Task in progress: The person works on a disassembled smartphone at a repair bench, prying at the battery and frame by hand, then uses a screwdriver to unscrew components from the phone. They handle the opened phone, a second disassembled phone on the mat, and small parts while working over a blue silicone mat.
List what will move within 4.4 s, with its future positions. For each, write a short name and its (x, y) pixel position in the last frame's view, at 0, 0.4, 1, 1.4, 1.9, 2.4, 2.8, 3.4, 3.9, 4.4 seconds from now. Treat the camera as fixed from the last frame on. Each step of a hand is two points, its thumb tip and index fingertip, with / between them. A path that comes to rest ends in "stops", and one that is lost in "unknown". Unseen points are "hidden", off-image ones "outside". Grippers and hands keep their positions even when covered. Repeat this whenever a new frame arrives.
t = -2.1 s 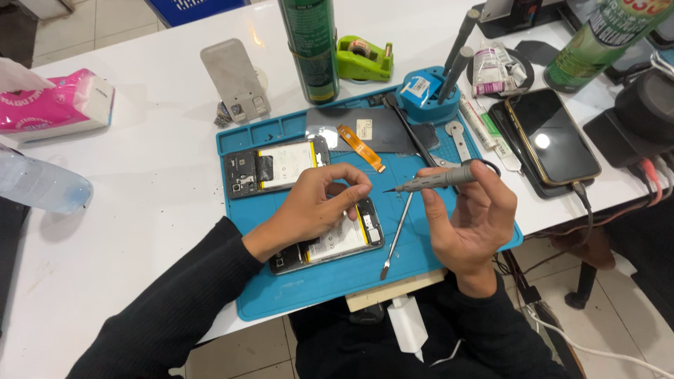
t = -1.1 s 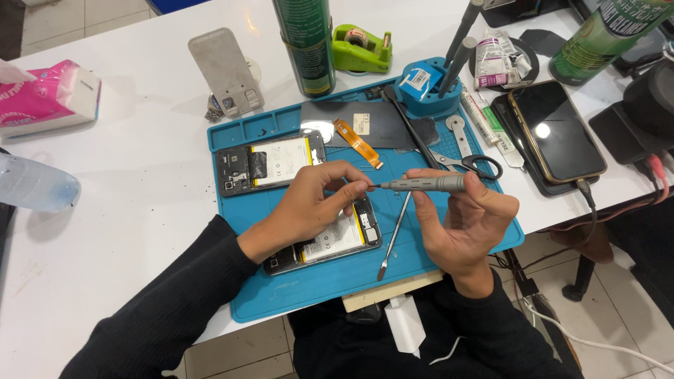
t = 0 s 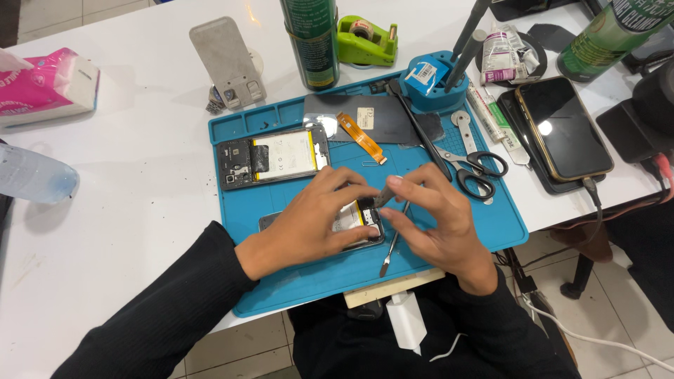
gray precision screwdriver: (384, 197) (386, 195) (388, 194) (464, 163) (479, 158) (479, 165) (438, 181) (431, 184) (429, 185) (396, 184)
left hand: (375, 240)/(374, 204) (383, 253)/(375, 208) (384, 248)/(379, 208) (376, 186)/(384, 164) (402, 169)/(401, 162) (358, 174)/(358, 174) (367, 177)/(372, 186) (363, 181)/(369, 191) (365, 183)/(369, 192) (357, 229)/(364, 200)
right hand: (381, 213)/(387, 175) (394, 212)/(393, 180) (387, 206)/(396, 180) (447, 170)/(506, 151) (463, 163)/(525, 151) (461, 168)/(524, 158) (430, 187)/(489, 178) (422, 191)/(474, 183) (420, 192)/(472, 182) (394, 199)/(412, 172)

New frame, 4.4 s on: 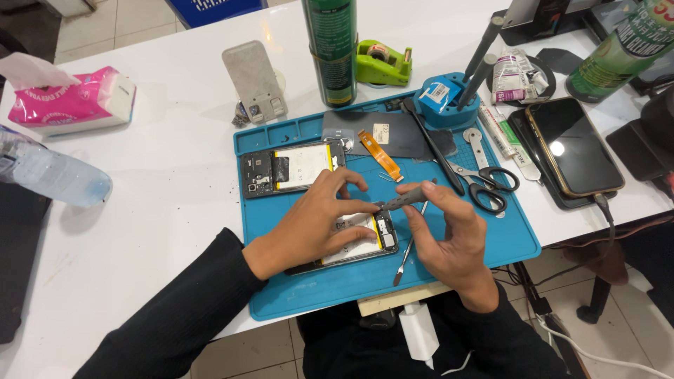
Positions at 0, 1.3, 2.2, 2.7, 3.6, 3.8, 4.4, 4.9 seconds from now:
gray precision screwdriver: (409, 197) hidden (397, 191) (394, 194) (407, 181) (407, 181) (399, 183) (482, 154)
left hand: (369, 241)/(376, 213) (391, 257)/(382, 205) (397, 252)/(388, 201) (398, 251)/(395, 193) (391, 247)/(384, 200) (392, 247)/(385, 199) (390, 246)/(382, 200) (417, 187)/(420, 179)
right hand: (406, 212)/(424, 185) (383, 226)/(367, 204) (402, 208)/(402, 176) (395, 209)/(394, 183) (401, 198)/(413, 166) (400, 199)/(411, 164) (389, 200)/(398, 167) (467, 158)/(522, 140)

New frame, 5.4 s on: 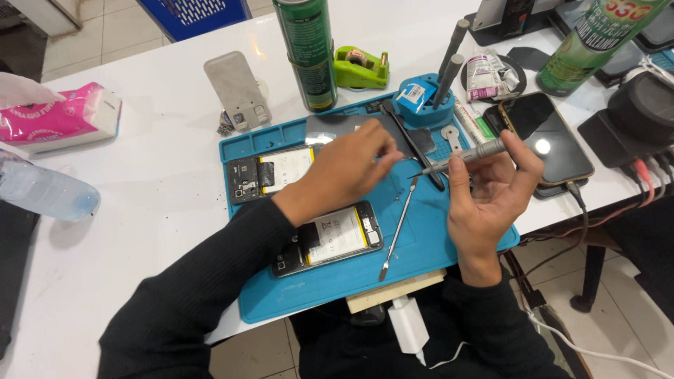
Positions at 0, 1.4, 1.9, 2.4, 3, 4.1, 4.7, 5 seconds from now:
gray precision screwdriver: (465, 157) (440, 185) (441, 186) (437, 188) (440, 189) (389, 223) (395, 218) (398, 215)
left hand: (396, 162)/(386, 157) (375, 190)/(378, 200) (376, 193)/(380, 202) (376, 194)/(378, 200) (371, 200)/(376, 202) (372, 265)/(379, 238) (348, 204)/(359, 187) (356, 207)/(364, 191)
right hand: (454, 159)/(503, 139) (430, 191)/(476, 176) (430, 192)/(477, 177) (428, 194)/(475, 177) (433, 193)/(482, 175) (392, 235)/(395, 211) (405, 242)/(406, 208) (406, 232)/(407, 205)

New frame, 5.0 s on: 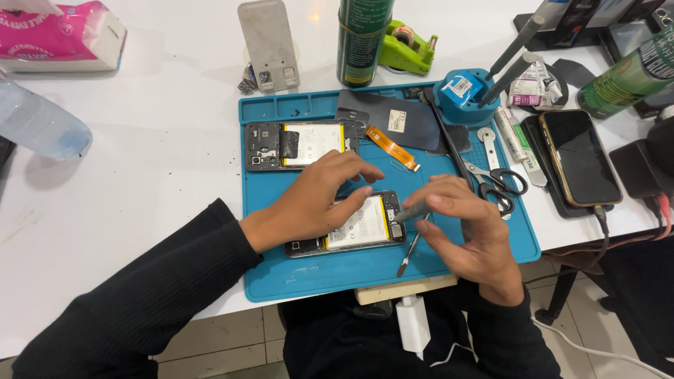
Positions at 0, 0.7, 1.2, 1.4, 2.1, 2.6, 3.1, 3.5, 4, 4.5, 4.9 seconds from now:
gray precision screwdriver: (414, 211) (442, 192) (487, 180) (488, 182) (476, 195) (451, 198) (443, 200) (441, 200) (449, 202) (411, 231) (410, 239)
left hand: (367, 195)/(377, 179) (389, 196)/(396, 186) (411, 189)/(408, 183) (414, 187)/(406, 179) (376, 178)/(375, 189) (379, 183)/(371, 197) (375, 186)/(368, 199) (374, 185)/(369, 197) (374, 205)/(373, 203) (371, 282)/(380, 247) (375, 275)/(382, 245)
right hand: (415, 229)/(429, 202) (433, 205)/(475, 178) (474, 187)/(530, 175) (475, 188)/(531, 175) (469, 199)/(524, 198) (451, 204)/(508, 197) (439, 205)/(492, 202) (435, 207)/(489, 202) (441, 210)/(496, 200) (407, 246)/(432, 218) (409, 251)/(423, 232)

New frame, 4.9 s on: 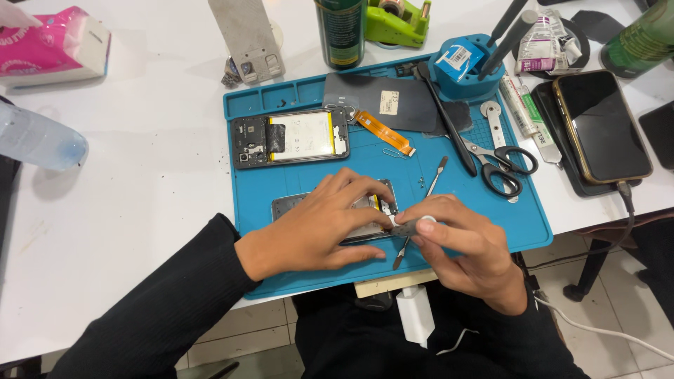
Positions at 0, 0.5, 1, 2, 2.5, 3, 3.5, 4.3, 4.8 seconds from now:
gray precision screwdriver: (411, 226) (412, 223) (418, 219) (421, 222) (479, 166) (499, 158) (497, 158) (411, 175) (406, 176)
left hand: (380, 262)/(386, 232) (381, 249)/(393, 211) (384, 250)/(397, 203) (376, 245)/(387, 179) (404, 186)/(403, 169) (417, 173)/(410, 165) (404, 164)/(388, 154) (341, 157)/(340, 178) (340, 160)/(339, 176)
right hand: (413, 237)/(422, 220) (408, 237)/(415, 215) (424, 241)/(430, 213) (413, 235)/(435, 212) (463, 173)/(522, 147) (483, 159)/(540, 144) (485, 160)/(538, 145) (409, 184)/(461, 176) (407, 183)/(459, 176)

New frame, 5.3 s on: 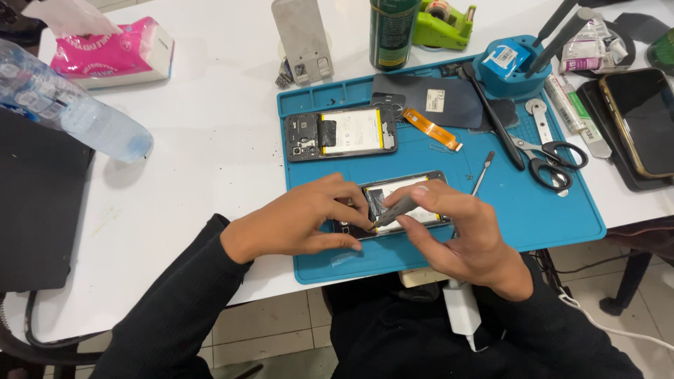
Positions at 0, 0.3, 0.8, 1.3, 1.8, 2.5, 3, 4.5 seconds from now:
gray precision screwdriver: (398, 208) (391, 213) (380, 224) (379, 226) (377, 225) (348, 209) (337, 223) (441, 157)
left hand: (356, 254)/(370, 234) (361, 254)/(372, 235) (358, 252)/(368, 232) (360, 250)/(368, 231) (361, 251)/(369, 232) (385, 172)/(390, 165) (435, 181)/(437, 175) (365, 148)/(373, 159)
right hand: (401, 224)/(413, 192) (394, 230)/(394, 196) (393, 236)/(370, 224) (398, 240)/(368, 230) (390, 242)/(365, 231) (360, 242)/(351, 221) (356, 246)/(330, 228) (425, 169)/(481, 153)

